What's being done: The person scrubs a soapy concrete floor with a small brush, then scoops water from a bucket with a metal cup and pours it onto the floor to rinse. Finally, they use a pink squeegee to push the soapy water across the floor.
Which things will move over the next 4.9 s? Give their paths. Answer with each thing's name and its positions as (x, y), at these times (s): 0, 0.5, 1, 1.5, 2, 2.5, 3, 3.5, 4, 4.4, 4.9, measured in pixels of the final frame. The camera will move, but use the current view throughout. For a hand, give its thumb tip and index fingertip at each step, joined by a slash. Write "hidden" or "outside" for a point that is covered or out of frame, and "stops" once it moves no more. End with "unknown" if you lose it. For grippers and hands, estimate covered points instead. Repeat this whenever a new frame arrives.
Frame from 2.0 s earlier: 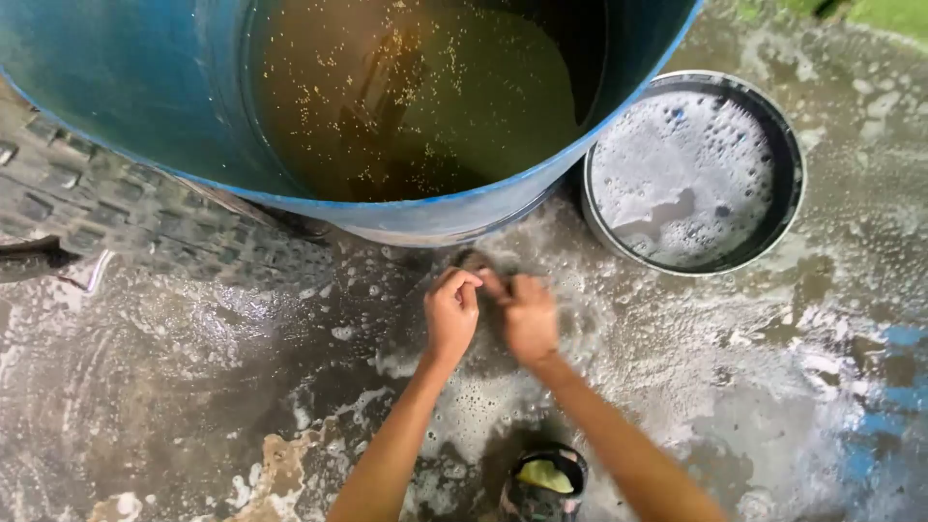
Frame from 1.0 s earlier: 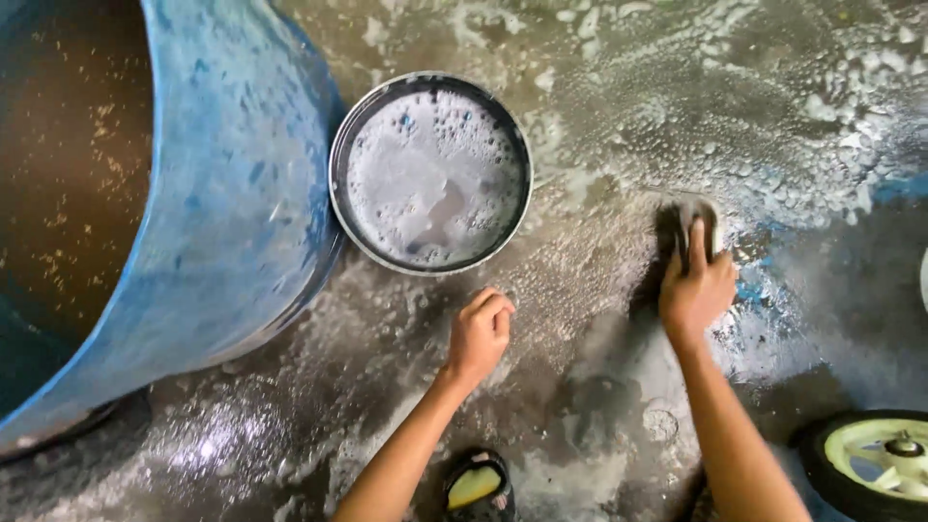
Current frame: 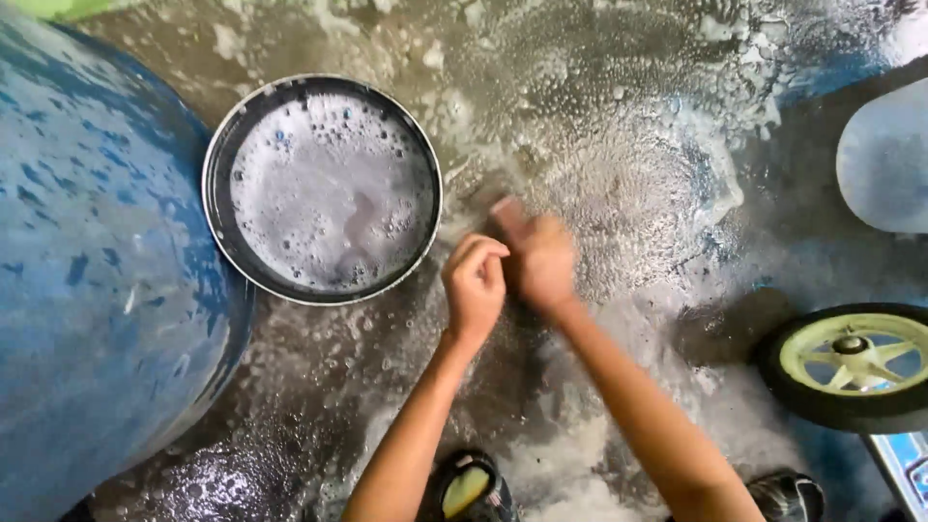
small dark scrub brush: (508, 222) (480, 370) (577, 218) (507, 307) (316, 384) (459, 397) (322, 466) (495, 420) (499, 453) (491, 446) (491, 417)
left hand: (492, 249)/(506, 258) (522, 273)/(546, 281) (479, 375)/(500, 379) (375, 423)/(381, 424) (295, 458)/(303, 443) (335, 436)/(346, 421) (353, 409)/(365, 397) (389, 399)/(403, 389) (396, 405)/(408, 400) (439, 436)/(455, 431) (480, 419)/(474, 403)
right hand: (511, 226)/(524, 228) (481, 367)/(469, 365) (585, 214)/(604, 198) (512, 316)/(505, 296) (328, 393)/(301, 380) (465, 397)/(493, 401) (356, 464)/(347, 457) (514, 429)/(485, 420) (519, 462)/(488, 454) (494, 452)/(466, 443) (489, 411)/(487, 401)

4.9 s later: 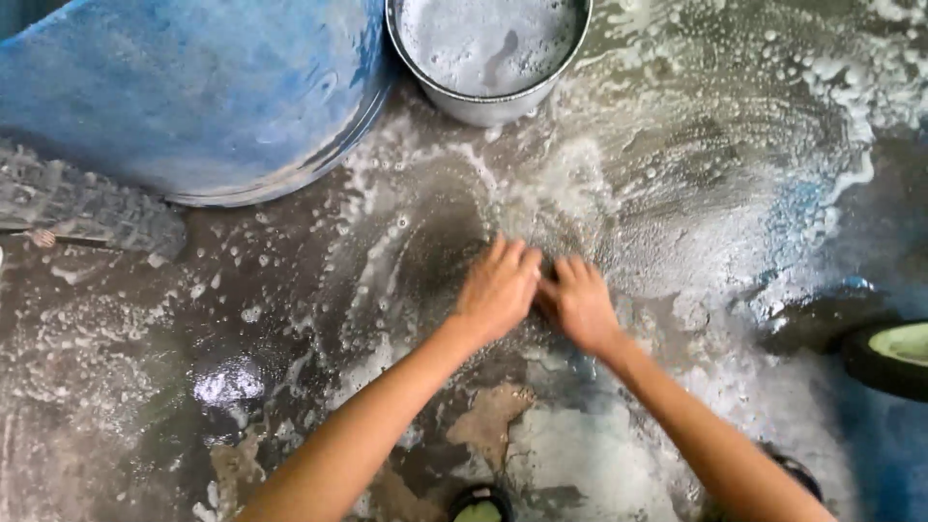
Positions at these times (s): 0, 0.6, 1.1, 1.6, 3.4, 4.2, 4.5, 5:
small dark scrub brush: (542, 290) (558, 221) (540, 257) (536, 225) (563, 224) (495, 343) (418, 250) (353, 250)
left hand: (536, 275)/(534, 261) (555, 213)/(550, 198) (536, 251)/(531, 235) (530, 215)/(521, 205) (568, 211)/(560, 208) (486, 343)/(481, 342) (410, 238)/(403, 229) (344, 242)/(341, 246)
right hand: (540, 292)/(540, 286) (547, 223)/(565, 236) (529, 264)/(552, 274) (525, 237)/(550, 238) (561, 232)/(577, 236) (496, 364)/(505, 358) (419, 267)/(427, 256) (353, 274)/(361, 257)

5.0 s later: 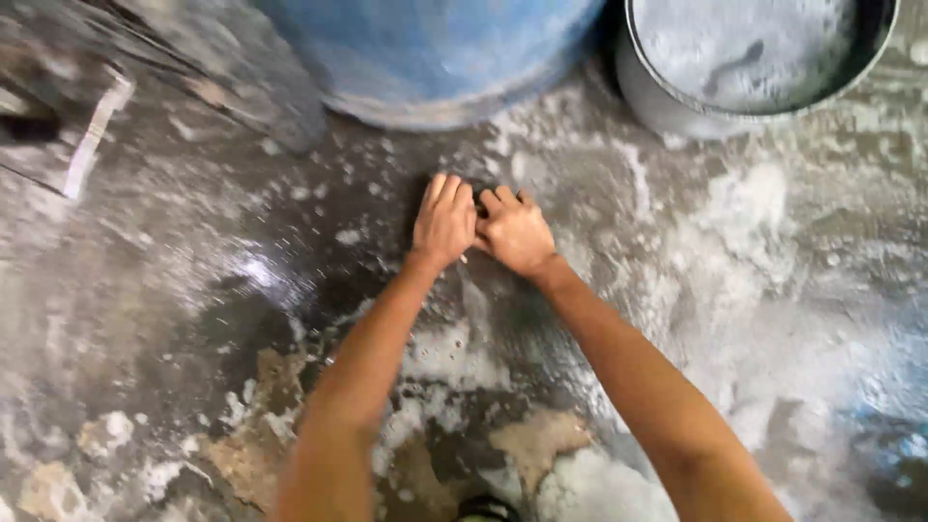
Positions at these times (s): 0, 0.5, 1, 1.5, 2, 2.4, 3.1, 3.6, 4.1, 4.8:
small dark scrub brush: (477, 212) (501, 214) (585, 246) (640, 393) (698, 430) (836, 234) (843, 331) (909, 188) (723, 316) (648, 265)
left hand: (472, 200)/(466, 203) (496, 202)/(493, 181) (581, 246)/(580, 235) (643, 383)/(636, 376) (708, 417)/(697, 407) (823, 232)/(815, 232) (850, 317)/(847, 302) (906, 172)/(907, 164) (720, 318)/(714, 302) (643, 246)/(636, 241)
right hand: (468, 236)/(483, 222) (501, 230)/(508, 226) (579, 277)/(596, 271) (623, 411)/(645, 407) (688, 430)/(696, 429) (788, 252)/(807, 269) (813, 332)/(829, 349) (848, 201)/(882, 207) (696, 355)/(697, 339) (634, 276)/(651, 288)

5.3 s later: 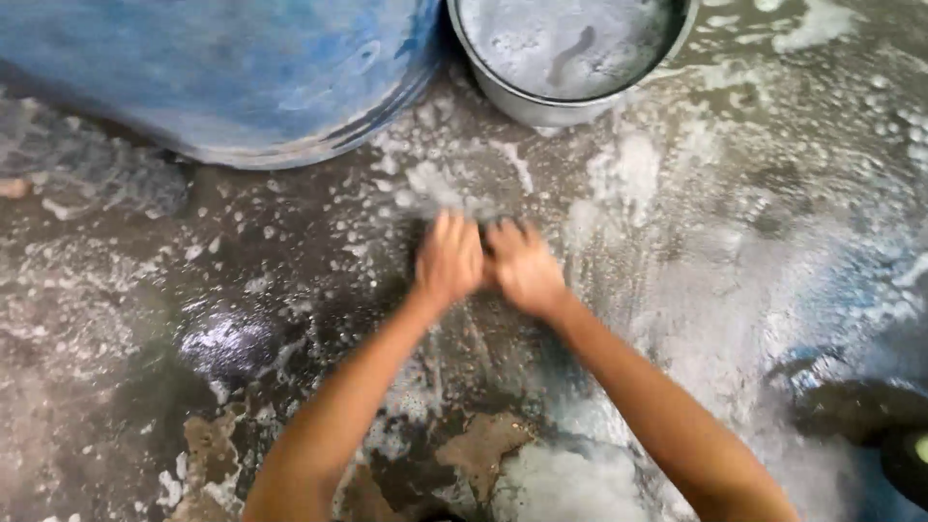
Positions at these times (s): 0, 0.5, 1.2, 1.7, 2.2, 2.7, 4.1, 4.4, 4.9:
small dark scrub brush: (486, 249) (566, 266) (791, 148) (675, 167) (675, 167) (675, 178) (391, 211) (372, 384) (333, 402)
left hand: (478, 240)/(473, 233) (519, 314)/(525, 300) (506, 172)/(542, 108) (555, 110)/(556, 111) (539, 50)/(548, 31) (507, 229)/(515, 202) (312, 264)/(323, 247) (305, 256)/(319, 244) (283, 253)/(291, 240)
right hand: (490, 266)/(485, 262) (549, 293)/(551, 277) (759, 154)/(798, 120) (679, 100)/(690, 102) (584, 7)/(588, 13) (646, 160)/(681, 116) (396, 216)/(381, 179) (355, 385)/(398, 390) (351, 411)/(310, 399)

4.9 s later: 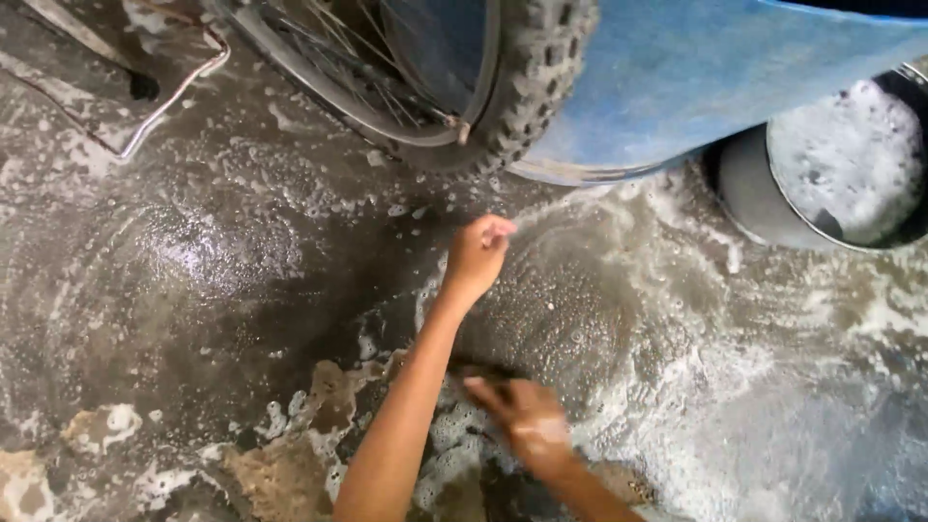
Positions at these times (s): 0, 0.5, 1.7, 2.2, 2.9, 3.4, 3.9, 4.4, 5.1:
small dark scrub brush: (490, 391) (447, 366) (385, 329) (575, 236) (497, 234) (570, 258) (332, 381) (397, 221) (516, 218)
left hand: (502, 240)/(516, 231) (488, 229)/(501, 220) (471, 212)/(481, 203) (448, 214)/(456, 208) (437, 219)/(449, 209) (378, 240)/(388, 229) (348, 227)/(357, 215) (294, 241)/(303, 227) (355, 222)/(362, 215)
right hand: (502, 406)/(474, 382) (426, 389)/(417, 371) (454, 311)/(454, 286) (560, 254)/(579, 228) (498, 262)/(499, 231) (556, 274)/(565, 249) (356, 378)/(358, 375) (408, 236)/(401, 211) (508, 237)/(518, 211)

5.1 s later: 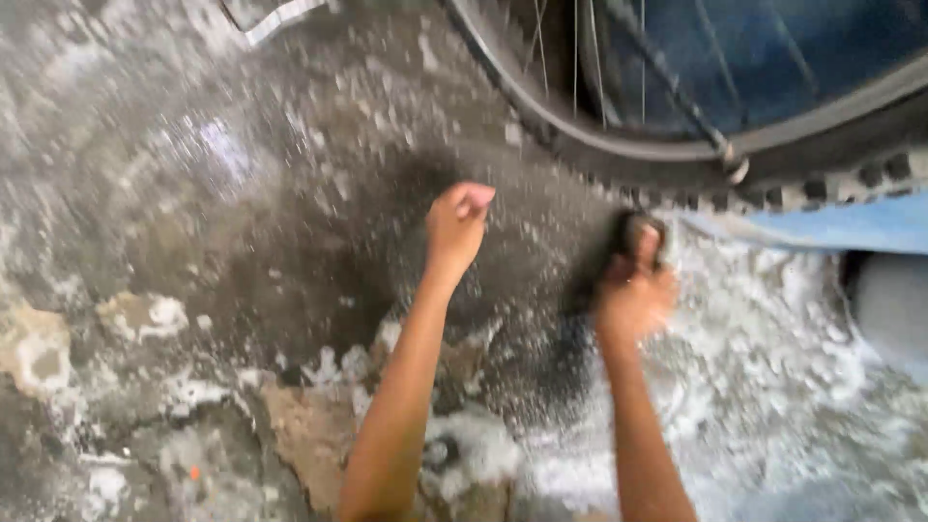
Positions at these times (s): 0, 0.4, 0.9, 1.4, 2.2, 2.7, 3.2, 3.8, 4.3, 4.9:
small dark scrub brush: (641, 251) (634, 243) (518, 350) (618, 457) (770, 300) (810, 318) (823, 373) (790, 316) (711, 411) (623, 278)
left hand: (483, 206)/(491, 200) (538, 226)/(548, 219) (601, 247)/(616, 239) (650, 305)/(665, 306) (690, 309)/(703, 303) (710, 315)/(724, 311) (734, 334)/(746, 330) (703, 314)/(717, 309) (672, 300)/(689, 300) (636, 280)/(651, 274)
right hand: (622, 267)/(645, 245) (622, 254)/(638, 245) (527, 357)/(533, 343) (659, 455)/(657, 439) (770, 326)/(791, 309) (780, 329)/(809, 300) (802, 382)/(822, 357) (768, 331)/(799, 310) (739, 428)/(712, 401) (617, 297)/(624, 270)

